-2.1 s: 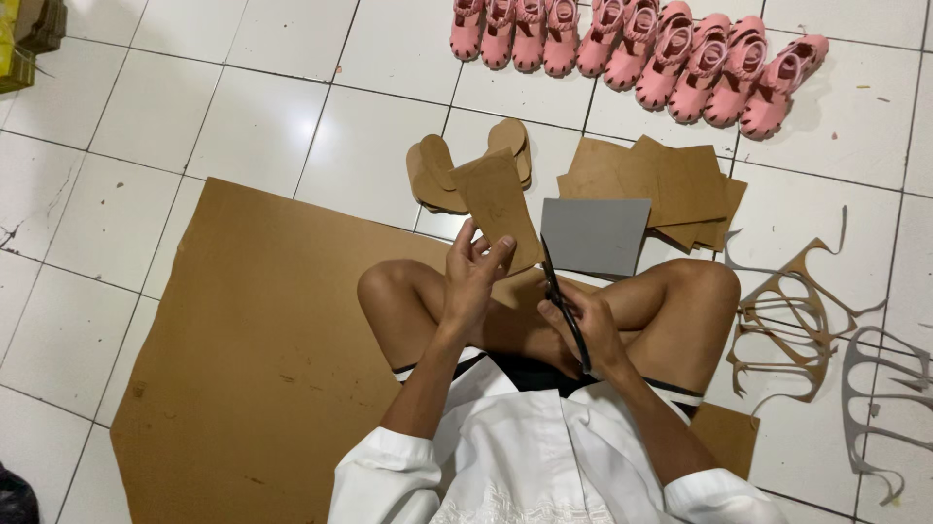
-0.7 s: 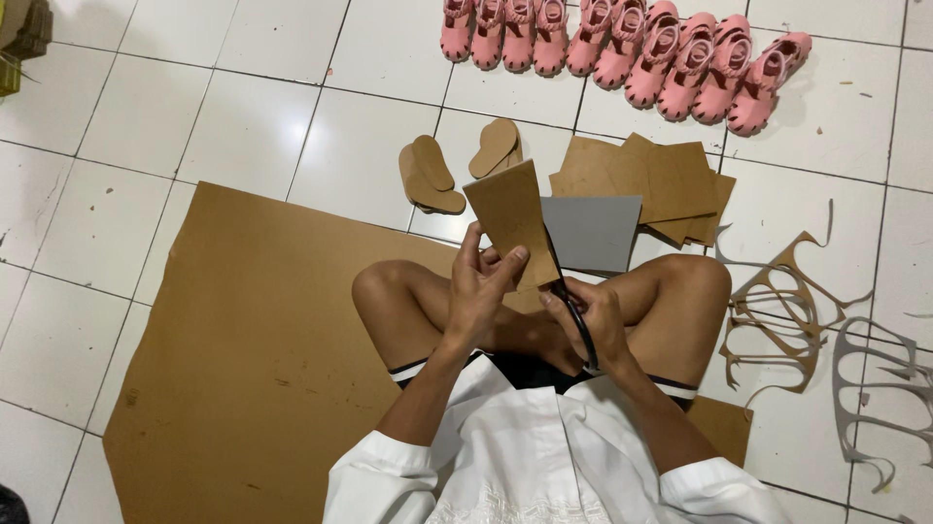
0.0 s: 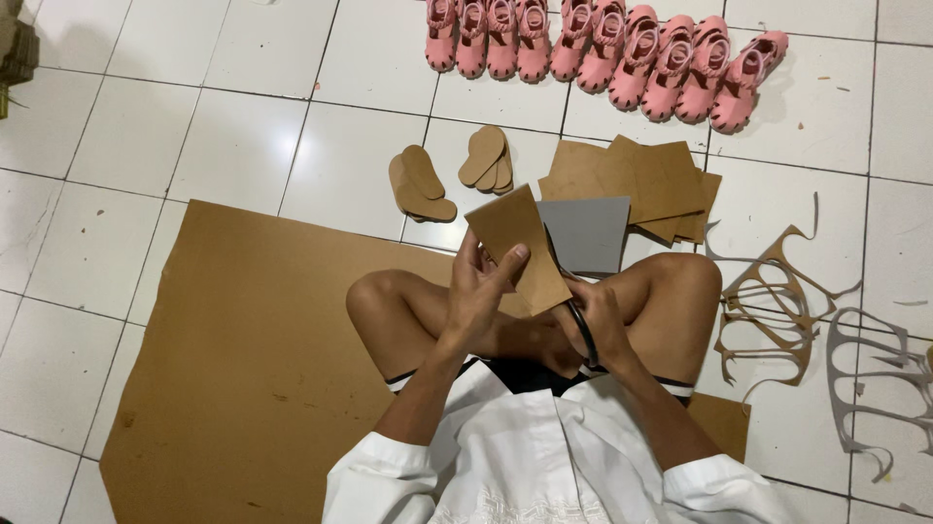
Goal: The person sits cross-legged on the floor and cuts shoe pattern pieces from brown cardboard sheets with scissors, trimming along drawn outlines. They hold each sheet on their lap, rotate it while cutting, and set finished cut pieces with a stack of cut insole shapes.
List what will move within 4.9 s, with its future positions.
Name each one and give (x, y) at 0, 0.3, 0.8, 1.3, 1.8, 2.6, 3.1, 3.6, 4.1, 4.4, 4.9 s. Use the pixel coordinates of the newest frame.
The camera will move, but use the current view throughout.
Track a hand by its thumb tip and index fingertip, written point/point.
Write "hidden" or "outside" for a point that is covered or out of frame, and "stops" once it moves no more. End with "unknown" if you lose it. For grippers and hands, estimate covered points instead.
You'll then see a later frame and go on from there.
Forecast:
black scissors: (574, 309) (575, 311) (571, 317) (572, 309) (574, 304) (571, 303) (577, 296) (578, 295) (578, 300) (580, 300) (576, 276)
brown cardboard insole piece with grey back: (520, 247) (520, 250) (518, 251) (528, 266) (532, 274) (533, 285) (535, 296) (535, 301) (529, 300) (527, 298) (518, 242)
left hand: (523, 249)/(507, 215) (522, 253)/(509, 223) (512, 231)/(504, 213) (522, 247)/(514, 227) (530, 254)/(523, 234) (534, 265)/(530, 242) (542, 273)/(541, 251) (543, 277)/(543, 260) (541, 279)/(547, 261) (541, 278)/(544, 258) (524, 257)/(499, 206)
right hand: (555, 300)/(549, 284) (558, 306)/(553, 292) (552, 302)/(548, 291) (550, 296)/(546, 279) (550, 296)/(552, 283) (559, 294)/(555, 283) (560, 296)/(562, 285) (565, 302)/(564, 275) (564, 307)/(566, 286) (563, 307)/(569, 284) (556, 272)/(558, 273)

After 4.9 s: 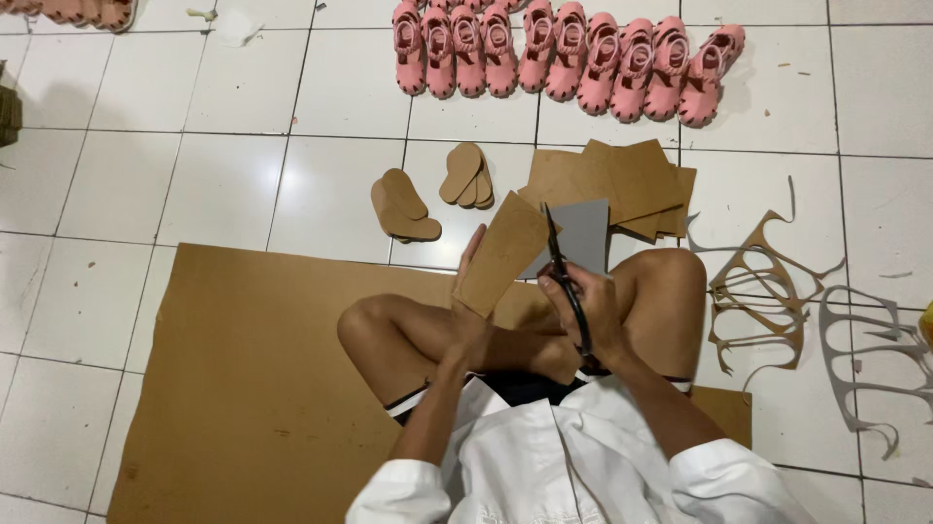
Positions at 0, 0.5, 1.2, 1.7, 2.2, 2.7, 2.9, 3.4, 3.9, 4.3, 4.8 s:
black scissors: (564, 281) (542, 265) (548, 273) (547, 278) (544, 278) (545, 283) (546, 284) (544, 282) (546, 286) (549, 289) (553, 293)
brown cardboard insole piece with grey back: (501, 253) (484, 253) (478, 253) (471, 242) (469, 247) (466, 247) (465, 246) (472, 244) stops
left hand: (509, 268)/(480, 221) (498, 248)/(469, 221) (495, 250)/(472, 216) (484, 244)/(472, 213) (494, 241)/(495, 243) (490, 251)/(490, 241) (488, 253)/(490, 242) (496, 253)/(500, 250) (493, 251)/(499, 246) (497, 251)/(501, 250) (500, 251)/(498, 259)
right hand: (543, 279)/(546, 280) (522, 258)/(522, 264) (527, 271)/(524, 267) (523, 277)/(527, 281) (520, 273)/(525, 282) (523, 283)/(524, 283) (525, 288)/(529, 290) (522, 281)/(530, 289) (525, 289)/(527, 285) (527, 292)/(531, 287) (532, 297)/(539, 299)

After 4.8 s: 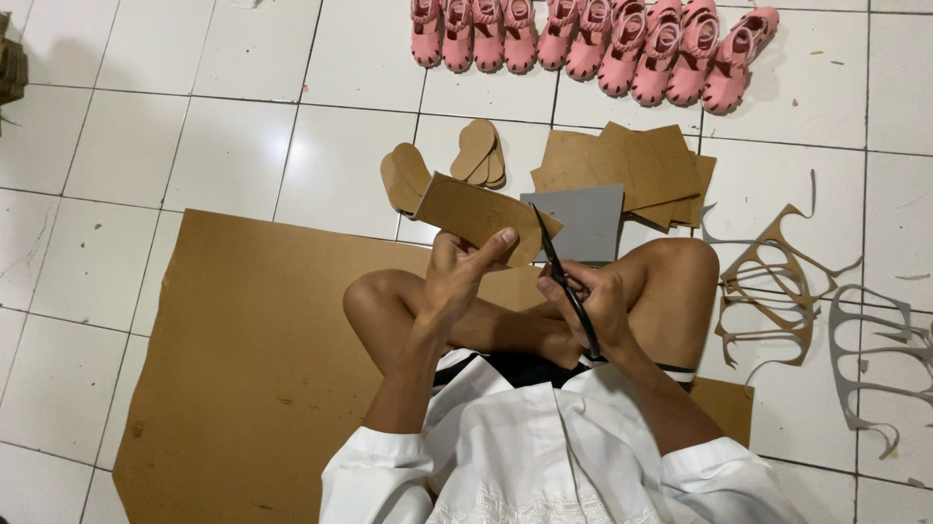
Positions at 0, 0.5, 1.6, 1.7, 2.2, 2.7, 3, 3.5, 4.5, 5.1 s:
brown cardboard insole piece with grey back: (484, 218) (481, 207) (487, 222) (487, 221) (487, 218) (488, 216) (490, 218) (496, 225) (507, 240) (510, 244)
left hand: (511, 233)/(508, 241) (499, 219)/(488, 211) (508, 235)/(497, 221) (506, 236)/(495, 218) (509, 235)/(501, 218) (506, 236)/(498, 217) (504, 229)/(500, 217) (510, 239)/(507, 221) (510, 241)/(510, 218) (516, 246)/(515, 217)
right hand: (540, 280)/(546, 283) (535, 280)/(534, 267) (528, 275)/(540, 281) (529, 278)/(542, 283) (533, 280)/(538, 275) (535, 283)/(541, 274) (531, 282)/(535, 271) (533, 287)/(540, 282) (535, 289)/(532, 265) (547, 293)/(545, 284)

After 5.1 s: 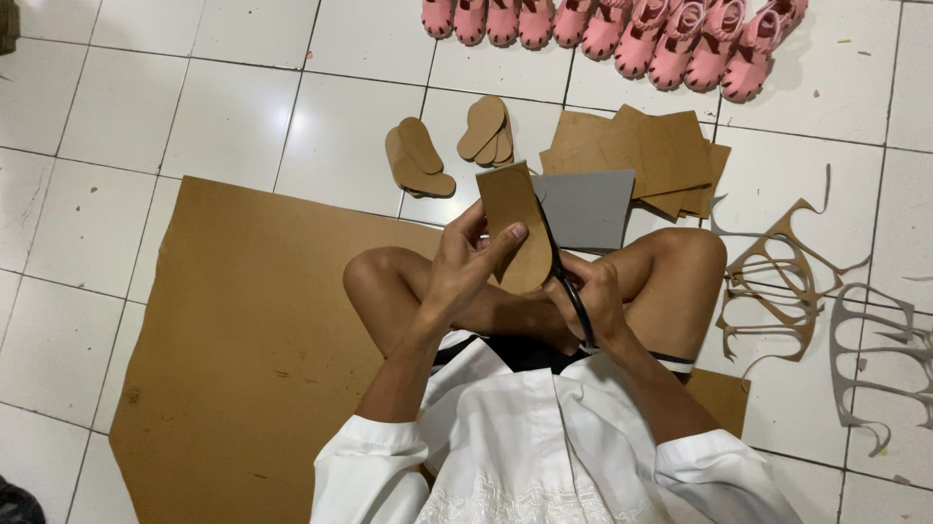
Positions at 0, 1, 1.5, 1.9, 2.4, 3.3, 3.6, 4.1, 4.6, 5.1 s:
black scissors: (561, 274) (570, 286) (571, 281) (568, 278) (569, 274) (571, 277) (570, 278) (560, 259) (548, 242) (550, 249)
brown cardboard insole piece with grey back: (516, 227) (529, 253) (534, 264) (534, 271) (532, 279) (517, 283) (511, 281) (507, 239) (485, 232) (481, 230)
left hand: (522, 230)/(522, 200) (520, 225)/(520, 197) (530, 235)/(535, 211) (532, 240)/(539, 218) (537, 248)/(536, 247) (536, 254)/(543, 237) (534, 255)/(539, 241) (542, 259)/(500, 199) (511, 218)/(495, 189) (507, 224)/(495, 193)
right hand: (549, 279)/(548, 270) (571, 280)/(545, 262) (557, 272)/(544, 256) (558, 274)/(547, 262) (557, 279)/(550, 255) (552, 286)/(551, 269) (553, 289)/(552, 262) (541, 256)/(543, 251) (528, 241)/(529, 241) (531, 250)/(528, 252)

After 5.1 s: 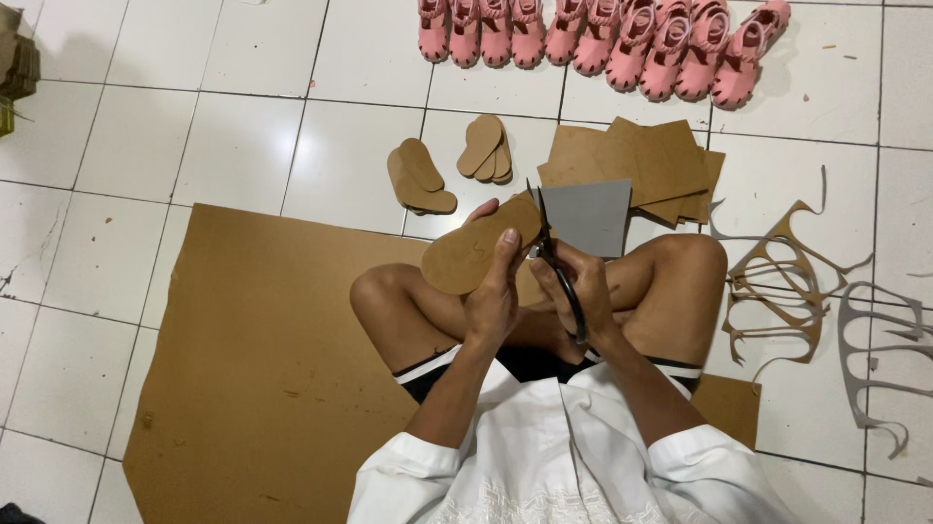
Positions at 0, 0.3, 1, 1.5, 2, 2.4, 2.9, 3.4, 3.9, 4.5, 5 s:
black scissors: (551, 259) (555, 265) (556, 266) (553, 264) (556, 271) (555, 274) (557, 271) (555, 274) (556, 277) stops
brown cardboard insole piece with grey back: (483, 243) (482, 243) (479, 235) (478, 238) (475, 235) (473, 231) (478, 233) (476, 227) (473, 221) (475, 209) (476, 207)
left hand: (508, 236)/(495, 206) (512, 234)/(501, 203) (508, 229)/(492, 195) (510, 235)/(503, 209) (510, 235)/(503, 211) (509, 237)/(503, 215) (513, 241)/(504, 219) (511, 243)/(506, 222) (509, 242)/(501, 217) (508, 239)/(506, 230) (508, 240)/(505, 229)
right hand: (533, 260)/(530, 262) (536, 264)/(532, 258) (532, 266)/(532, 260) (532, 263)/(535, 271) (535, 269)/(531, 261) (533, 274)/(533, 264) (536, 274)/(543, 283) (536, 282)/(533, 271) (537, 284)/(535, 275) (537, 289)/(539, 284) (538, 292)/(540, 289)

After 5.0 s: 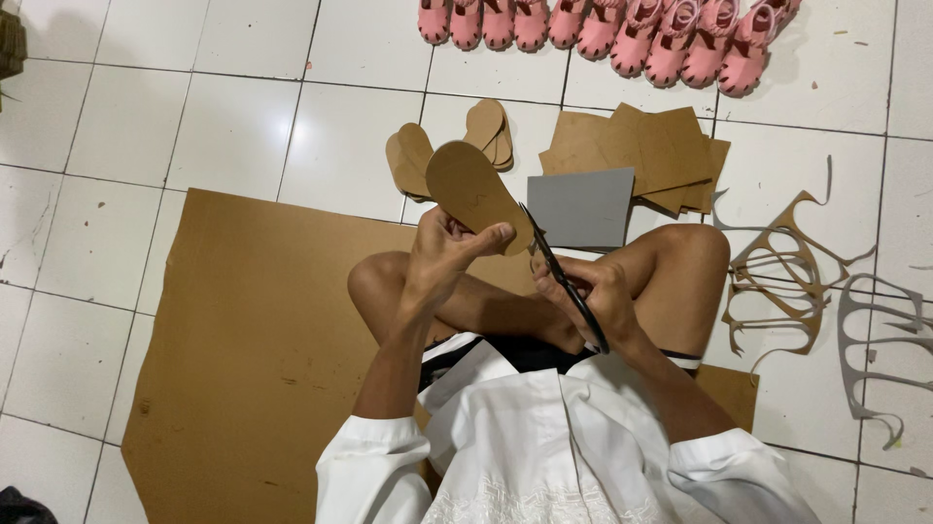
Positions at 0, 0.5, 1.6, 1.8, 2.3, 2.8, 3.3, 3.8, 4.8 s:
black scissors: (560, 274) (560, 274) (587, 270) (590, 265) (588, 260) (599, 268) (632, 271) (623, 269) (632, 250)
brown cardboard insole piece with grey back: (477, 195) (480, 195) (501, 258) (522, 280) (511, 279) (428, 162) (440, 177) stops
thin curved cardboard offcut: hidden hidden (535, 268) (535, 268) (535, 268) (535, 268) (515, 269) (582, 200) hidden
left hand: (509, 229)/(506, 218) (509, 230)/(505, 214) (511, 249)/(493, 238) (525, 270)/(524, 274) (521, 260)/(514, 246) (448, 180)/(432, 164) (534, 271)/(505, 280) (548, 207)/(540, 167) (838, 251)/(885, 187)
right hand: (539, 281)/(540, 279) (541, 283)/(547, 288) (575, 264)/(557, 269) (569, 268)/(558, 265) (579, 255)/(558, 261) (584, 263)/(571, 270) (616, 254)/(604, 263) (610, 235)/(590, 241) (621, 217)/(604, 227)

